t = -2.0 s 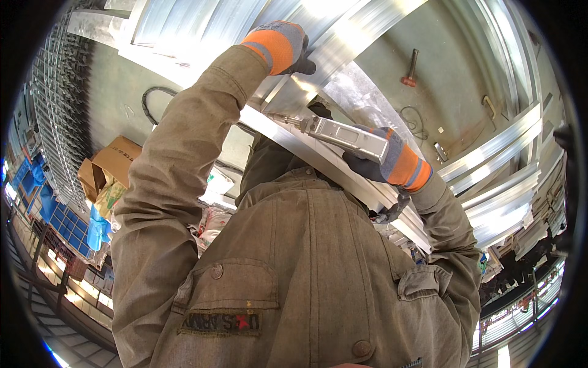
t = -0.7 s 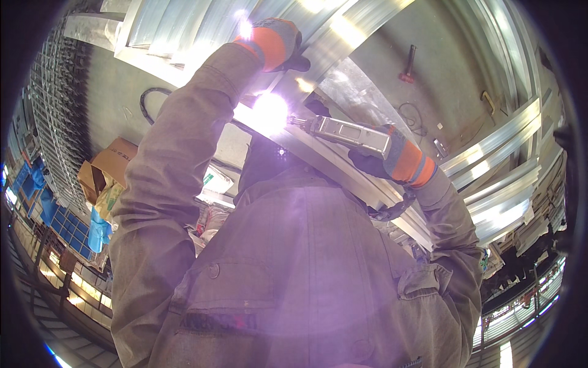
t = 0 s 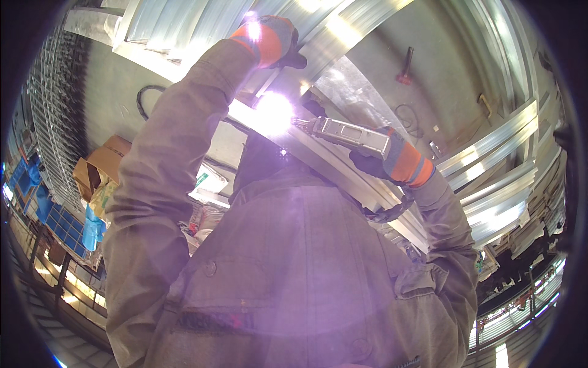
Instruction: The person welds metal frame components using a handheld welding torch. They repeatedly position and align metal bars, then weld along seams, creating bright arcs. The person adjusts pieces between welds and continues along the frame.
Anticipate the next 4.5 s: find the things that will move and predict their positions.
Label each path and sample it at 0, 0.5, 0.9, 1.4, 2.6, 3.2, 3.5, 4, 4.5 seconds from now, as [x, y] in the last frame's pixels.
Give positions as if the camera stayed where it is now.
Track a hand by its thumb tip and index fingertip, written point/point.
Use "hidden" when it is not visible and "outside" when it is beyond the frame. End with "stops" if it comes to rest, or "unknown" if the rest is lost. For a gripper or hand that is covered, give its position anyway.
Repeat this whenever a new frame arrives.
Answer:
handheld welding torch: [349, 135] [343, 137] [339, 132] [337, 133] [341, 131] [339, 130] stops
right hand: [358, 159]/[354, 149] [348, 163]/[342, 147] [343, 161]/[338, 145] [342, 160]/[337, 142] [347, 156]/[340, 136] [344, 158]/[335, 139] [339, 160]/[330, 140] stops

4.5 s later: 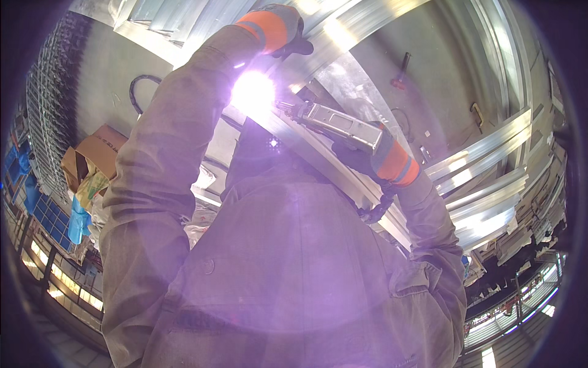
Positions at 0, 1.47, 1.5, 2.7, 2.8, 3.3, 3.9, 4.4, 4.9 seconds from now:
handheld welding torch: [339, 126] [389, 197] stops
aluminum louver slat: hidden outside outside [405, 49] [410, 53] [401, 44] [398, 41] [380, 48] [369, 56]
left hand: [320, 52]/[294, 51] outside outside [359, 80]/[351, 67] [361, 77]/[353, 74] [360, 70]/[355, 67] [358, 69]/[349, 67] [356, 68]/[340, 57] [354, 67]/[336, 51]
right hand: [340, 152]/[334, 133] [388, 206]/[404, 197] [387, 206]/[404, 197] [350, 157]/[366, 145] [342, 136]/[356, 125] [339, 119]/[330, 113] [338, 116]/[332, 108] [330, 110]/[326, 105] [322, 112]/[319, 114]

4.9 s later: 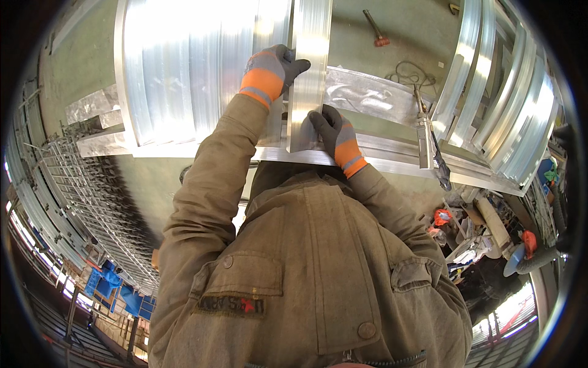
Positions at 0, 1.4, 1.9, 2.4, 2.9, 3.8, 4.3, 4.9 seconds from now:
aluminum louver slat: [311, 46] [306, 55] [306, 56] [307, 35] [310, 16] [308, 10] [311, 23] [308, 40]
right hand: [313, 114]/[317, 117] [306, 113]/[312, 116] [304, 112]/[311, 116] [409, 156]/[406, 146] [427, 184]/[448, 168] [437, 98]/[458, 73] outside outside

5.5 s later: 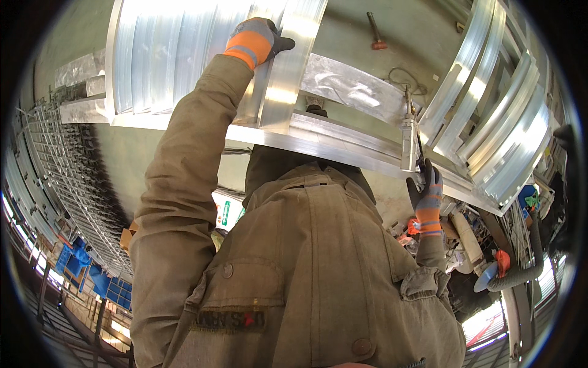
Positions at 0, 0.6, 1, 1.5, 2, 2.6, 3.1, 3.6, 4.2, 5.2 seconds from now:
handheld welding torch: [409, 144] [428, 149] [345, 120] [337, 121] [336, 122] [338, 121] [342, 121] [346, 120] [358, 122] [397, 129]
aluminum louver slat: [296, 37] [297, 34] [298, 34] [299, 32] [301, 32] [301, 35] [302, 36] [302, 36] [298, 39] [319, 9]
left hand: [289, 45]/[269, 40] [291, 44]/[272, 38] [291, 44]/[271, 40] [293, 44]/[273, 39] [295, 44]/[275, 38] [293, 43]/[273, 37] [291, 43]/[272, 37] [291, 42]/[272, 36] [290, 44]/[271, 38] [309, 88]/[303, 74]
right hand: [413, 181]/[426, 161] [415, 160]/[418, 145] [359, 143]/[352, 136] [349, 143]/[340, 134] [350, 140]/[333, 119] [356, 140]/[342, 126] [360, 141]/[348, 130] [361, 140]/[350, 127] [369, 144]/[359, 129] [400, 152]/[404, 131]

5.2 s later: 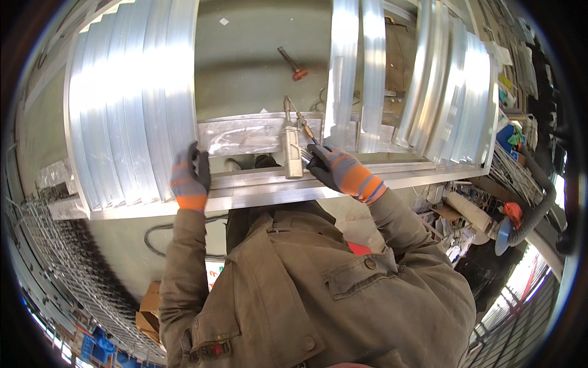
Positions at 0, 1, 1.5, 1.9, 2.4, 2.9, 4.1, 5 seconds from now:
aluminum louver slat: [374, 69] [381, 120] [317, 60] [314, 87] hidden hidden [369, 86] [212, 80]
red-headed hammer: [293, 65] [293, 65] [293, 65] [291, 84] [296, 96] [299, 104] hidden hidden
left hand: [204, 154]/[197, 144] [261, 169]/[256, 157] [255, 177]/[247, 161] [253, 179]/[244, 162] [253, 177]/[243, 162] [253, 177]/[244, 160] [258, 156]/[259, 145] [217, 128]/[214, 133]
right hand: [314, 171]/[311, 149] [400, 163]/[408, 146] [335, 80]/[343, 83] [330, 94]/[339, 97] [332, 88]/[340, 92] [333, 89]/[341, 93] [329, 174]/[356, 155] [229, 160]/[236, 137]

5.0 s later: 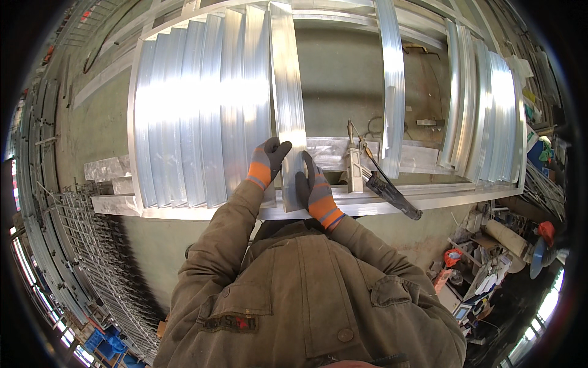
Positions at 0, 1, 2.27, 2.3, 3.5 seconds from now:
aluminum louver slat: [288, 101] [288, 122] [285, 128] [285, 126] [285, 93]
left hand: [289, 145]/[285, 150] [286, 148]/[275, 150] [282, 149]/[268, 153] stops
right hand: [300, 175]/[306, 155] [304, 188]/[306, 186] [299, 191]/[303, 191] [299, 192]/[303, 192] [318, 13]/outside

